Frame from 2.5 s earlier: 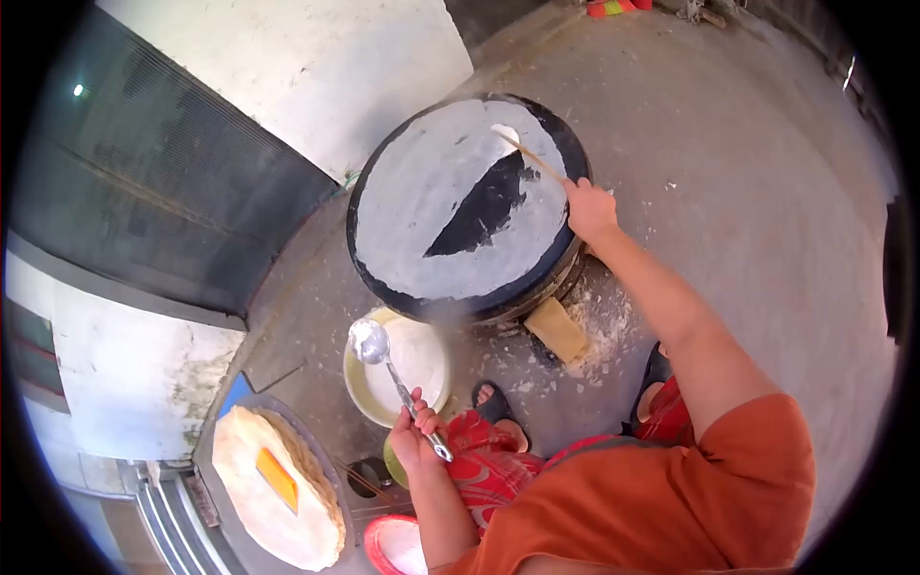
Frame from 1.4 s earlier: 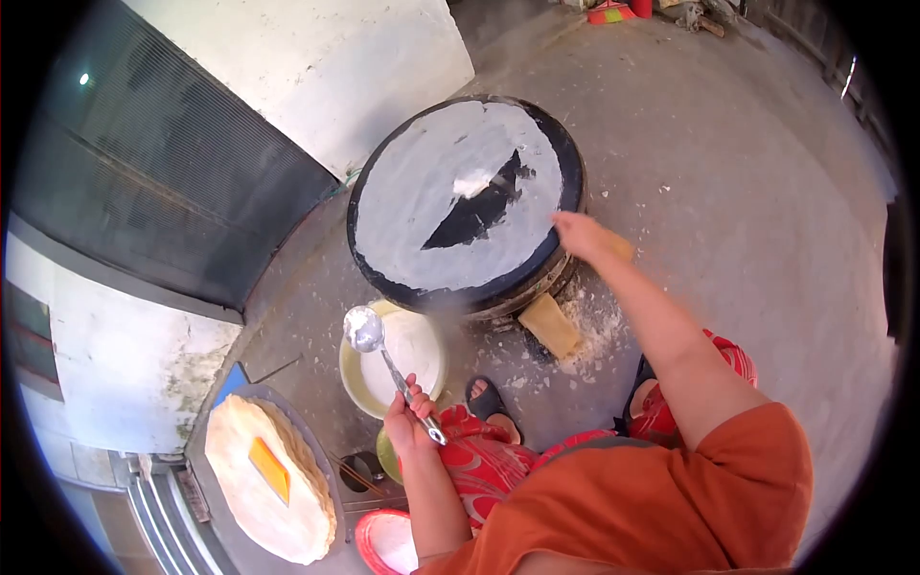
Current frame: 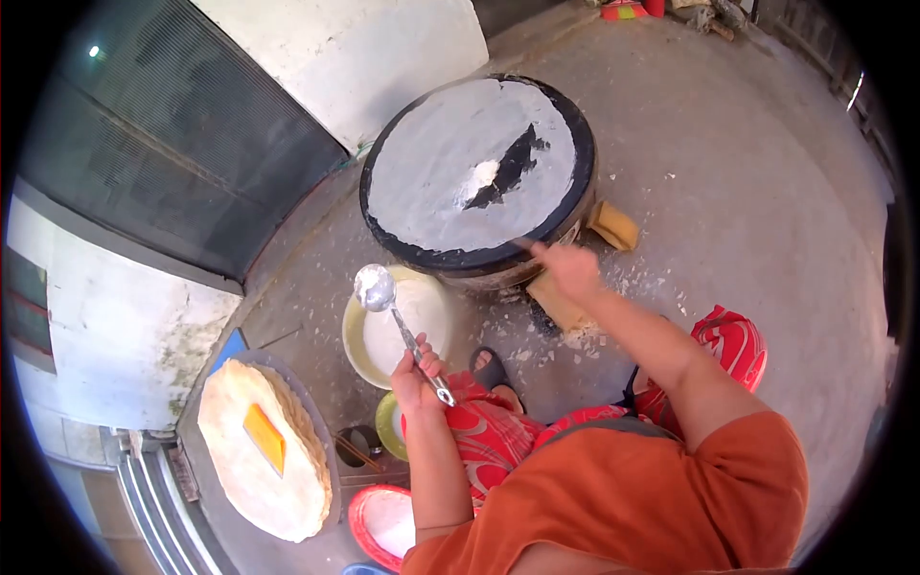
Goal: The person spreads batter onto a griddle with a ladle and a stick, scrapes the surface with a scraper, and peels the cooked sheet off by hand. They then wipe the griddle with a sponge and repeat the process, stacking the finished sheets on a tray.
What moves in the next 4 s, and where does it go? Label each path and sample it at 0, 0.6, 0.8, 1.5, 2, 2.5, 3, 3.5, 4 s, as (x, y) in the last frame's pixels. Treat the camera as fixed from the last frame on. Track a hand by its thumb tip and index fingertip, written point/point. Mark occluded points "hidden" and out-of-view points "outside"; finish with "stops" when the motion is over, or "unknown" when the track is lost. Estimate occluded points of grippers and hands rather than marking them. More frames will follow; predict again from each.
metal ladle: (398, 321) (399, 318) (401, 317) (407, 315) (412, 311) (421, 304) (441, 286) (450, 261) (429, 254)
long wooden spreading stick: (523, 243) (554, 179) (564, 178) (610, 165) (579, 190) (544, 224) (540, 239) stops
left hand: (406, 350)/(420, 336) (408, 348)/(422, 333) (408, 348)/(423, 333) (414, 344)/(430, 329) (418, 340)/(435, 327) (426, 336)/(445, 327) (455, 332)/(467, 327) (469, 294)/(481, 298) (424, 296)/(442, 274)
right hand: (558, 266)/(539, 247) (587, 222)/(577, 194) (599, 223)/(586, 200) (630, 190)/(621, 187) (608, 209)/(601, 203) (580, 247)/(573, 239) (577, 260)/(568, 249) (560, 274)/(553, 262) (547, 249)/(542, 234)

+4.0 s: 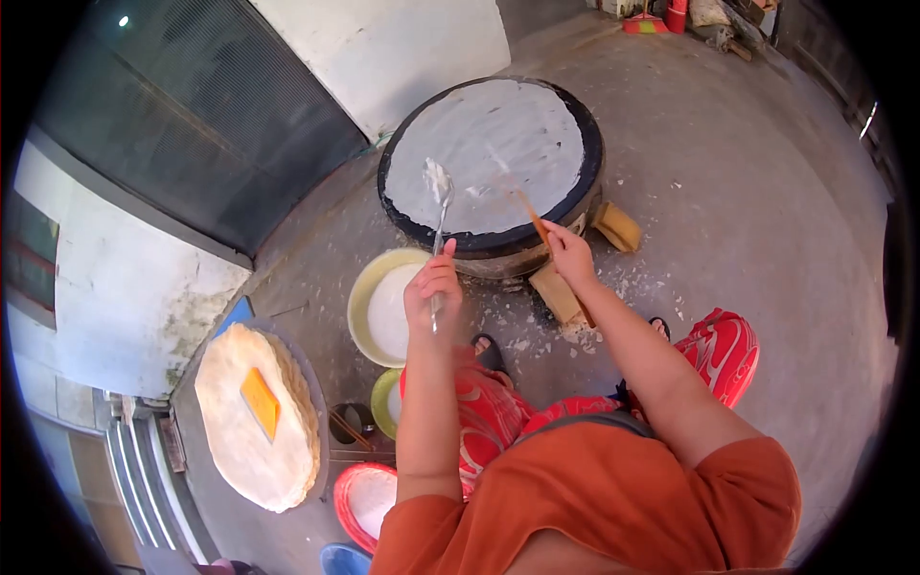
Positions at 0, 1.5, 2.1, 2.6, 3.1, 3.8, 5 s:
metal ladle: (440, 227) (413, 346) stops
long wooden spreading stick: (538, 224) (582, 191) (582, 214) (576, 185) (585, 189) (609, 175) (459, 229)
left hand: (433, 260)/(451, 241) (402, 401)/(412, 393) (412, 390)/(394, 371) (410, 389)/(392, 369) (410, 386)/(393, 366) stops
right hand: (550, 234)/(546, 220) (602, 226)/(596, 213) (590, 243)/(589, 211) (588, 202)/(584, 188) (595, 201)/(591, 192) (617, 198)/(619, 184) (517, 242)/(504, 235)

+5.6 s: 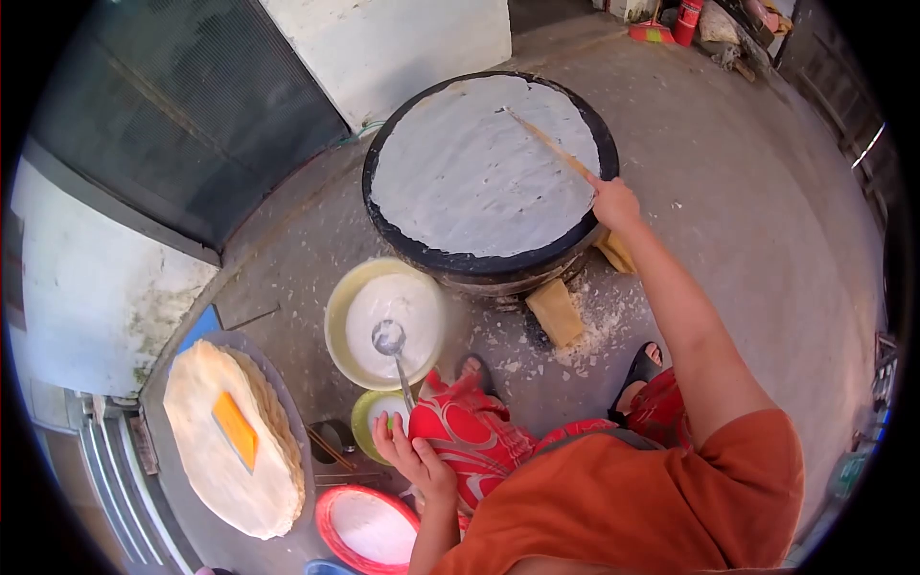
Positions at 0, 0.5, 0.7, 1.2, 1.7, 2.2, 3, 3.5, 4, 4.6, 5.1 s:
long wooden spreading stick: (561, 152) (537, 167) (555, 162) (514, 148) (482, 115) (512, 131) (481, 211) (466, 235) (465, 209) (426, 310) (414, 317)
left hand: (415, 441)/(399, 418) (417, 440)/(399, 418) (417, 441)/(401, 418) (421, 434)/(402, 411) (421, 419)/(400, 394) (421, 425)/(402, 402) (420, 437)/(403, 414) (411, 444)/(393, 421) unknown
right hand: (600, 188)/(589, 171) (577, 192)/(567, 182) (574, 194)/(565, 185) (533, 161)/(521, 155) (495, 136)/(495, 137) (525, 145)/(515, 143) (524, 251)/(512, 230) (502, 267)/(491, 252) (500, 257)/(492, 239) (443, 330)/(436, 314) (532, 366)/(529, 353)

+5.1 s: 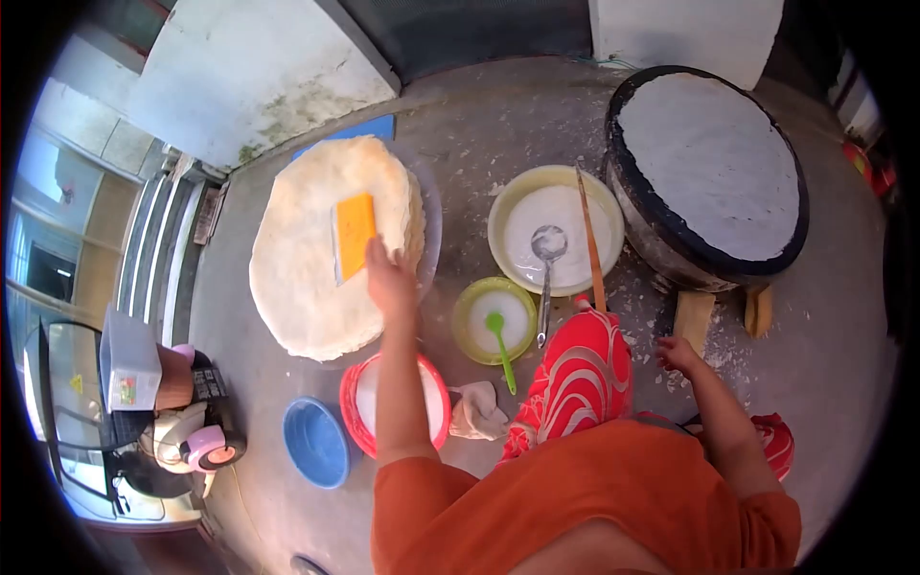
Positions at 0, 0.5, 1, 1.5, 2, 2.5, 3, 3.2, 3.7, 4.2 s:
orange scraper with metal edge: (354, 237) (358, 208) (691, 305) (810, 237) (804, 154) (733, 75) (606, 106) (667, 213) (771, 218) (772, 268)
left hand: (395, 257)/(380, 240) (345, 245)/(348, 244) (652, 322)/(677, 299) (633, 330)/(625, 300) (668, 273)/(653, 248) (663, 238)/(641, 227) (655, 255)/(631, 245) (647, 277)/(625, 262) (647, 320)/(637, 291) (651, 330)/(649, 305)
right hand: (655, 350)/(655, 338) (666, 347)/(666, 344) (707, 317)/(710, 299) (819, 237)/(830, 237) (811, 153)/(821, 145) (748, 74)/(741, 60) (621, 90)/(601, 80) (650, 200)/(644, 204) (784, 227)/(792, 220) (772, 275)/(784, 275)

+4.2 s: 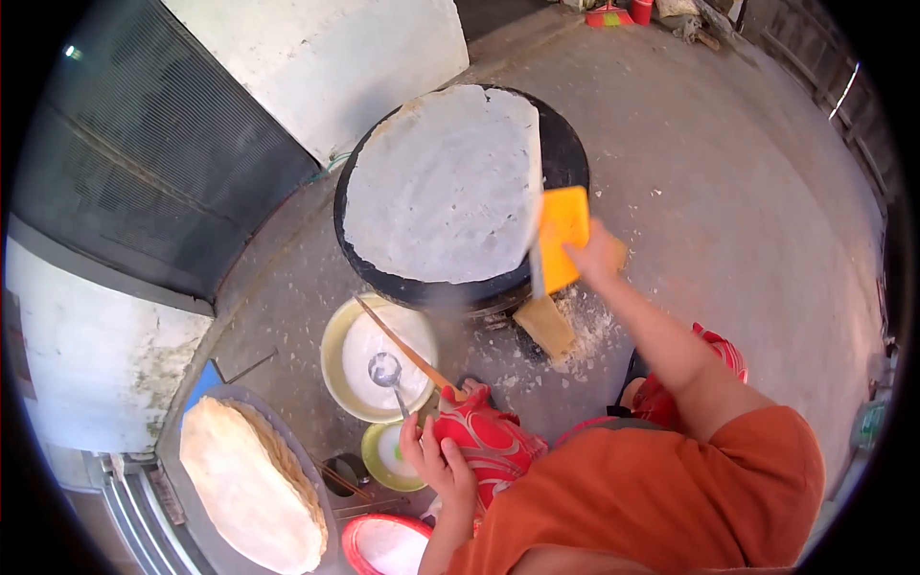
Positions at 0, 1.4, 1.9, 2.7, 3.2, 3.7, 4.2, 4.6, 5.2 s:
orange scraper with metal edge: (561, 239) (459, 286) (430, 240) (498, 306) (559, 281) (464, 268) (216, 333) (276, 520) (373, 348)
large thin round pancake sheet: (443, 184) (453, 168) (449, 158) (439, 165) (454, 233) (299, 299) (199, 385) (212, 522) (252, 492)
left hand: (448, 439)/(432, 421) (427, 230)/(424, 231) (409, 199)/(408, 198) (435, 242)/(439, 219) (396, 324)/(390, 325) (210, 325)/(209, 322) (133, 454)/(126, 442) outside (298, 568)/(293, 561)
right hand: (567, 244)/(581, 228) (483, 284)/(471, 283) (451, 242)/(450, 241) (540, 308)/(524, 300) (597, 273)/(580, 254) (421, 207)/(413, 140) (122, 315)/(120, 303) (223, 500)/(206, 501) (332, 322)/(340, 309)

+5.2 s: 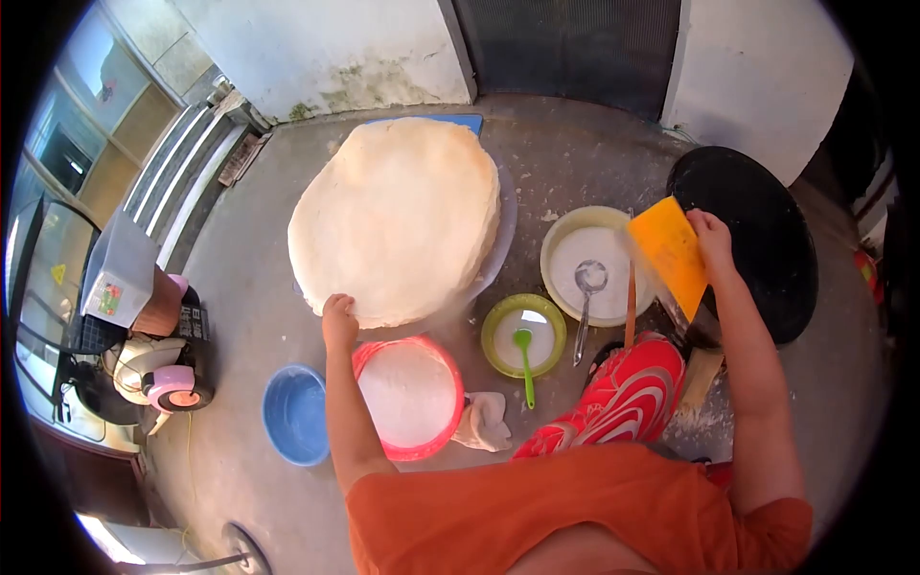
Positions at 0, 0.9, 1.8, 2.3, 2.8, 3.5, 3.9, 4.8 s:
orange scraper with metal edge: (668, 256) (423, 202) (377, 167) (450, 184) stops
tan rectangular sponge pad: (701, 377) (701, 377) (701, 377) (701, 377) (701, 377) (709, 364) (725, 355) (776, 250)
left hand: (345, 311)/(350, 301) (416, 228)/(415, 226) (376, 182)/(373, 179) (436, 209)/(438, 207) (482, 237)/(454, 227) (611, 305)/(596, 271) (676, 360)/(666, 323) (697, 311)/(682, 293)
right hand: (691, 213)/(691, 213) (658, 270)/(651, 268) (692, 356)/(688, 357) (684, 367)/(678, 368) (681, 387)/(675, 388) (694, 381)/(726, 374) (728, 383)/(740, 351) (787, 265)/(785, 252)

